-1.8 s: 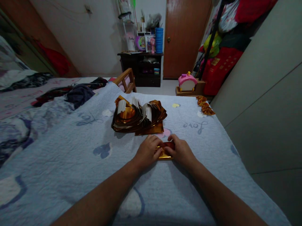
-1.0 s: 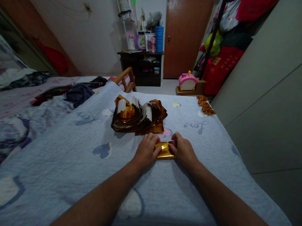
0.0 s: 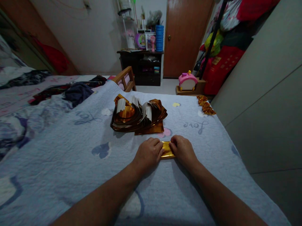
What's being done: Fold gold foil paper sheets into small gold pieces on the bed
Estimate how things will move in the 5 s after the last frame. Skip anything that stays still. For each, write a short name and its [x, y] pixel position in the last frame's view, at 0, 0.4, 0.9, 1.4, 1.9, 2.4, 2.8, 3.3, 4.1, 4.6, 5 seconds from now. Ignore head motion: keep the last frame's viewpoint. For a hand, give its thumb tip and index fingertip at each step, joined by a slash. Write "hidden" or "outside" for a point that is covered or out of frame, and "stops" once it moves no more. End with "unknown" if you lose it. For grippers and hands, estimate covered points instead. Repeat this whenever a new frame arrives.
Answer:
left hand: [163, 149]/[162, 149] [164, 152]/[164, 151] [166, 153]/[168, 152] [165, 157]/[169, 153] [172, 160]/[170, 156] [164, 156]/[168, 153] [164, 155]/[168, 152] [164, 159]/[167, 150] [160, 161]/[166, 151] [162, 166]/[168, 151] [165, 169]/[167, 152]
right hand: [172, 143]/[170, 144] [171, 143]/[170, 144] [172, 143]/[171, 143] [172, 143]/[170, 139] [172, 143]/[171, 144] [171, 143]/[171, 144] [172, 143]/[170, 145] [167, 152]/[169, 149] [174, 157]/[173, 143] [182, 155]/[175, 142] [180, 160]/[175, 152]

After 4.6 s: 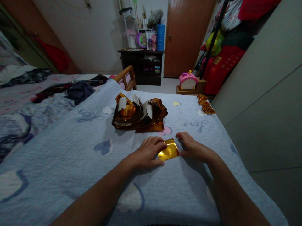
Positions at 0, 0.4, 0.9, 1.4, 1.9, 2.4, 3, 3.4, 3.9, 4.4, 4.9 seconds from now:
gold foil paper sheet: [168, 150] [168, 151] [168, 144] [167, 142] [166, 144] [167, 137] [167, 139] [166, 142] stops
left hand: [162, 163]/[168, 148] [165, 166]/[168, 149] [164, 149]/[166, 150] [164, 145]/[168, 145] [165, 141]/[164, 137] [161, 139]/[164, 139] [162, 145]/[166, 146] [163, 148]/[165, 149] [162, 147]/[163, 148] [161, 144]/[161, 146] [160, 143]/[160, 145]
right hand: [181, 153]/[175, 140] [180, 157]/[174, 149] [176, 149]/[171, 147] [174, 146]/[170, 146] [170, 140]/[169, 138] [174, 141]/[172, 140] [175, 145]/[170, 146] [172, 147]/[169, 150] [170, 145]/[168, 149] [171, 143]/[170, 146] [172, 143]/[171, 146]

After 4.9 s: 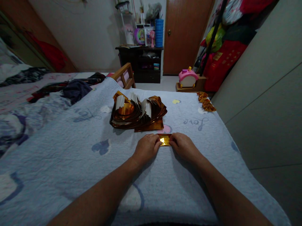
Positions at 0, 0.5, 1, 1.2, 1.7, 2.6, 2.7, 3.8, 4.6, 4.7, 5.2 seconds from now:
left hand: [160, 142]/[159, 144] [159, 142]/[159, 145] [160, 142]/[159, 147] [160, 143]/[158, 148] [160, 142]/[158, 145] [158, 143]/[155, 142] [158, 143]/[155, 141] [158, 143]/[156, 141] [161, 142]/[156, 141] [162, 143]/[157, 140] [156, 143]/[156, 135]
right hand: [172, 141]/[171, 144] [172, 141]/[170, 144] [171, 141]/[170, 145] [171, 142]/[170, 145] [171, 141]/[170, 145] [172, 141]/[170, 142] [172, 140]/[170, 143] [175, 143]/[174, 135] [167, 142]/[166, 143] [166, 142]/[166, 143] [171, 143]/[169, 142]

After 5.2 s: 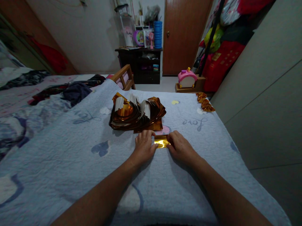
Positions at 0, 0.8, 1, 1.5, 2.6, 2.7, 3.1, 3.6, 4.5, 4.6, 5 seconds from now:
gold foil paper sheet: [162, 141] [164, 141] [165, 140] [166, 147] [165, 134] [166, 135] [167, 135] [166, 138] [167, 138] [166, 140] [164, 142]
left hand: [155, 143]/[155, 136] [159, 147]/[159, 144] [159, 146]/[159, 145] [165, 140]/[161, 140] [164, 140]/[165, 134] [164, 140]/[165, 134] [167, 143]/[168, 136] [161, 142]/[164, 131] [159, 140]/[161, 139] [158, 143]/[162, 142] [153, 146]/[160, 145]
right hand: [170, 144]/[168, 143] [173, 143]/[171, 145] [174, 143]/[171, 143] [169, 141]/[168, 142] [159, 157]/[162, 132] [159, 156]/[161, 132] [167, 138]/[166, 137] [167, 138]/[167, 138] [176, 143]/[168, 136] [177, 145]/[167, 140] [176, 149]/[167, 147]

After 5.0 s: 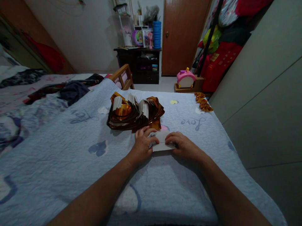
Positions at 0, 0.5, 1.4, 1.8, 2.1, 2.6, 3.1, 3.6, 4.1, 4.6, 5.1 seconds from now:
gold foil paper sheet: [162, 141] [163, 139] [163, 139] [162, 139] [162, 139] [162, 139] [162, 138] [162, 135] stops
left hand: [151, 146]/[158, 144] [159, 145]/[162, 146] [157, 142]/[160, 142] [154, 142]/[154, 137] [154, 142]/[151, 141] [155, 143]/[152, 134] [158, 143]/[156, 132] [160, 138]/[161, 135] [159, 136]/[161, 133] [159, 136]/[161, 134] [158, 136]/[160, 136]
right hand: [174, 149]/[165, 147] [170, 146]/[166, 148] [170, 141]/[169, 136] [171, 140]/[170, 135] [171, 140]/[171, 139] [171, 140]/[171, 139] [170, 139]/[170, 138] [170, 135]/[172, 137] [170, 135]/[170, 134] stops

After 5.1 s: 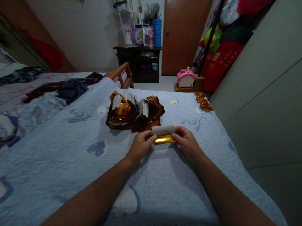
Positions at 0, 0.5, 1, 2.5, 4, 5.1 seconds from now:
left hand: [158, 136]/[160, 136] [158, 136]/[160, 135] [156, 135]/[158, 135] [160, 136]/[159, 136] [157, 136]/[152, 129] [160, 145]/[158, 137]

